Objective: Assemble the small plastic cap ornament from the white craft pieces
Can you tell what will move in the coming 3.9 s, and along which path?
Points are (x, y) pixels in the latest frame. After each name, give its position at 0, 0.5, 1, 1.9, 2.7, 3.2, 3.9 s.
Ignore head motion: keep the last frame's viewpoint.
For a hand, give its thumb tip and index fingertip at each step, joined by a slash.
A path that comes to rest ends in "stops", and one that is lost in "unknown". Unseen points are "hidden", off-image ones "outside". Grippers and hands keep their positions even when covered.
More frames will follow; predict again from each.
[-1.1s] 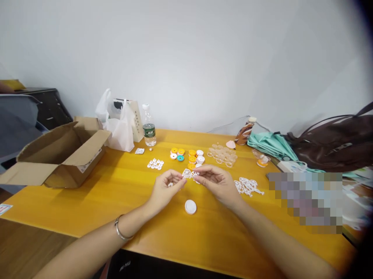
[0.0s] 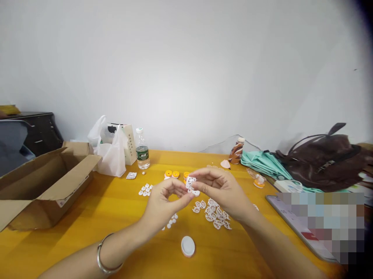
small white openwork plastic piece: (191, 184) (188, 188) (185, 190) (169, 169) (178, 178) (179, 188) (183, 177)
round white plastic cap: (188, 246) (188, 246) (188, 246) (176, 184) (181, 188) (179, 199) (182, 186)
left hand: (193, 195)/(187, 192) (187, 188)/(187, 187) (186, 194)/(190, 187) (169, 172)/(175, 163) (178, 181)/(188, 171) (175, 186)/(189, 175) (180, 178)/(184, 174)
right hand: (193, 184)/(191, 177) (189, 192)/(196, 182) (189, 188)/(201, 177) (171, 196)/(173, 178) (175, 201)/(175, 179) (173, 214)/(172, 189) (174, 195)/(175, 178)

